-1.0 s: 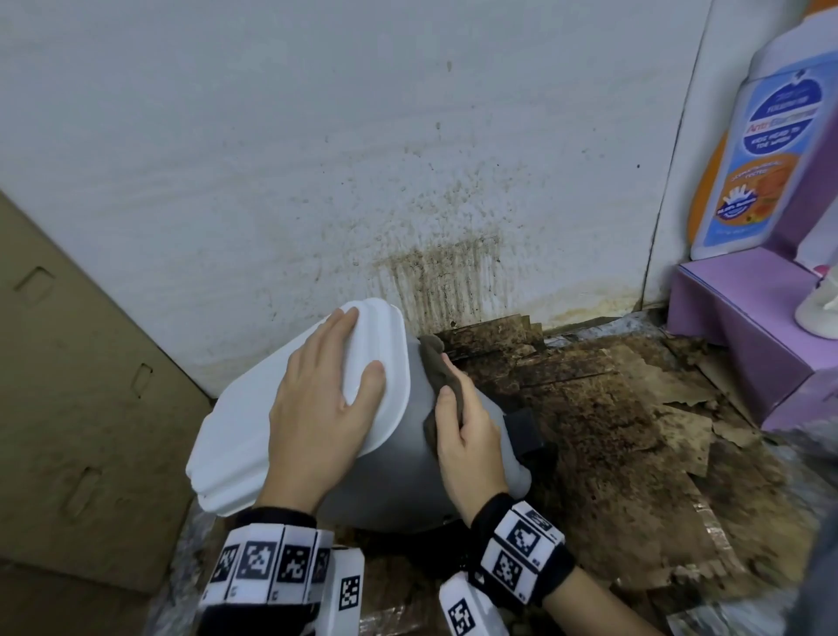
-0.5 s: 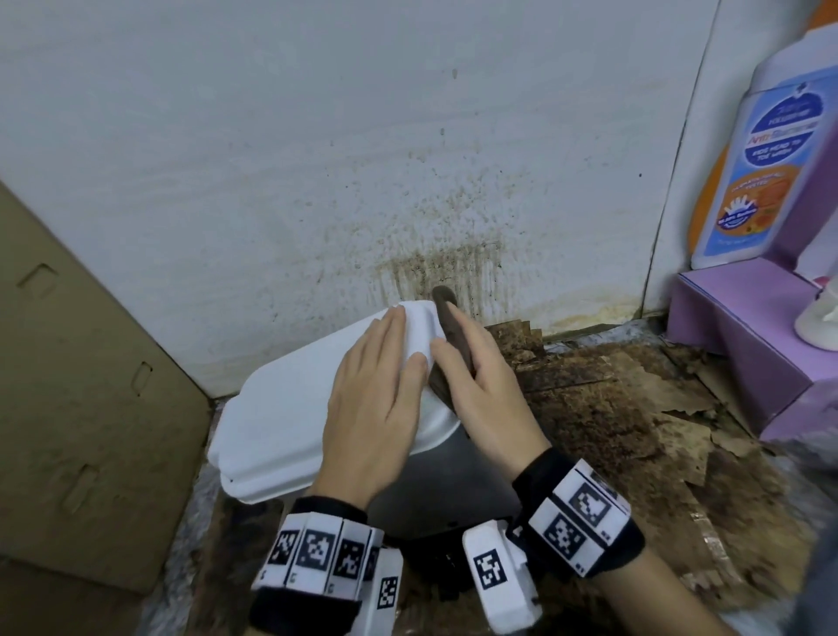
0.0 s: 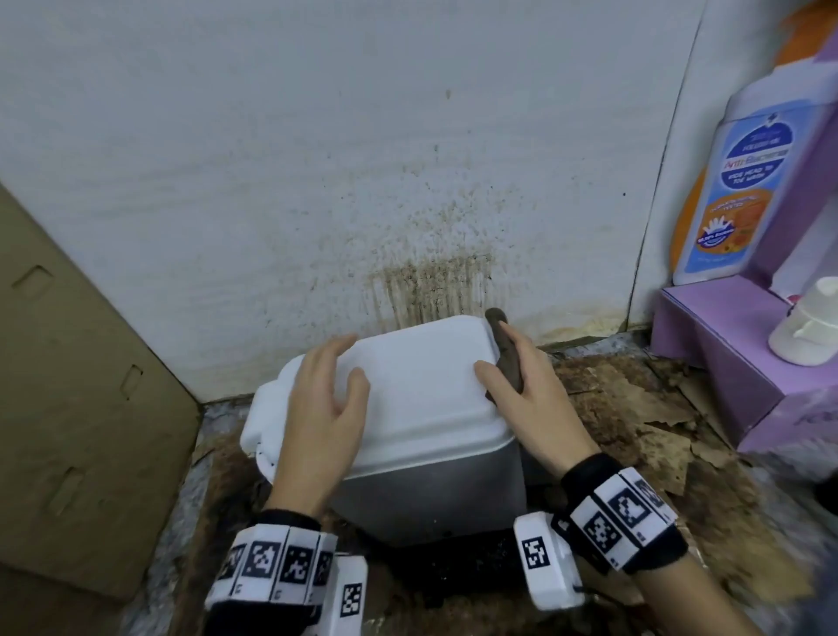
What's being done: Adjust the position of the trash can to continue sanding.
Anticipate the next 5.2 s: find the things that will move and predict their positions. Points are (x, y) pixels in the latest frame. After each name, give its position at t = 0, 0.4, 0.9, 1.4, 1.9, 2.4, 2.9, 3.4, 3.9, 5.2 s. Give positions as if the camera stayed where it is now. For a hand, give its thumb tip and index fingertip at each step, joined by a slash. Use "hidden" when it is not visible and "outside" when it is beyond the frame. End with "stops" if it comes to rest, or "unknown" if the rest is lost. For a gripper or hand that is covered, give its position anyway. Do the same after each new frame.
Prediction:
grey trash can with white lid: (403, 426) (431, 428) (429, 429) (425, 425) (429, 427) (437, 427) (439, 429) (439, 431) (432, 430) (434, 425)
folded dark brown sandpaper: (504, 350) (549, 364) (554, 407) (547, 398) (530, 353) (547, 405) (536, 406) (521, 400) (506, 405) (411, 435)
left hand: (357, 364)/(360, 334) (347, 393)/(273, 394) (337, 370)/(306, 378) (334, 376)/(270, 386) (405, 410)/(311, 405) (393, 397)/(341, 362) (387, 395)/(349, 382) (415, 423)/(374, 404) (399, 403)/(366, 379) (367, 402)/(372, 383)
right hand: (480, 359)/(501, 317) (507, 368)/(538, 329) (506, 406)/(570, 368) (507, 396)/(560, 359) (504, 366)/(513, 329) (508, 403)/(539, 364) (502, 406)/(525, 371) (486, 408)/(505, 362) (490, 408)/(504, 370) (410, 443)/(394, 402)

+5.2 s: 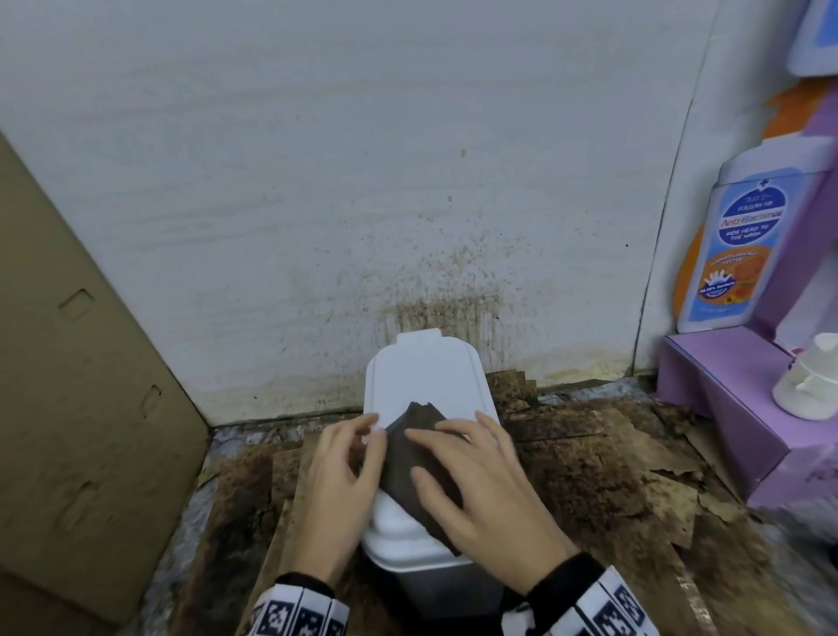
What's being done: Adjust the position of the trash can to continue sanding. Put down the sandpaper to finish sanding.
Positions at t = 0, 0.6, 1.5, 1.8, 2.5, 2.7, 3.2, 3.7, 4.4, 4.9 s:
folded dark brown sandpaper: (416, 466) (436, 462) (435, 462) (437, 460) (585, 371) (723, 345) outside outside outside outside
left hand: (377, 432)/(382, 414) (389, 457)/(377, 467) (399, 455)/(382, 487) (393, 448)/(388, 477) (517, 347)/(526, 355) (641, 309)/(635, 312) outside outside outside outside
right hand: (415, 473)/(402, 433) (461, 448)/(494, 413) (475, 443)/(497, 455) (481, 437)/(506, 470) (662, 341)/(698, 386) (830, 314)/outside outside outside outside outside

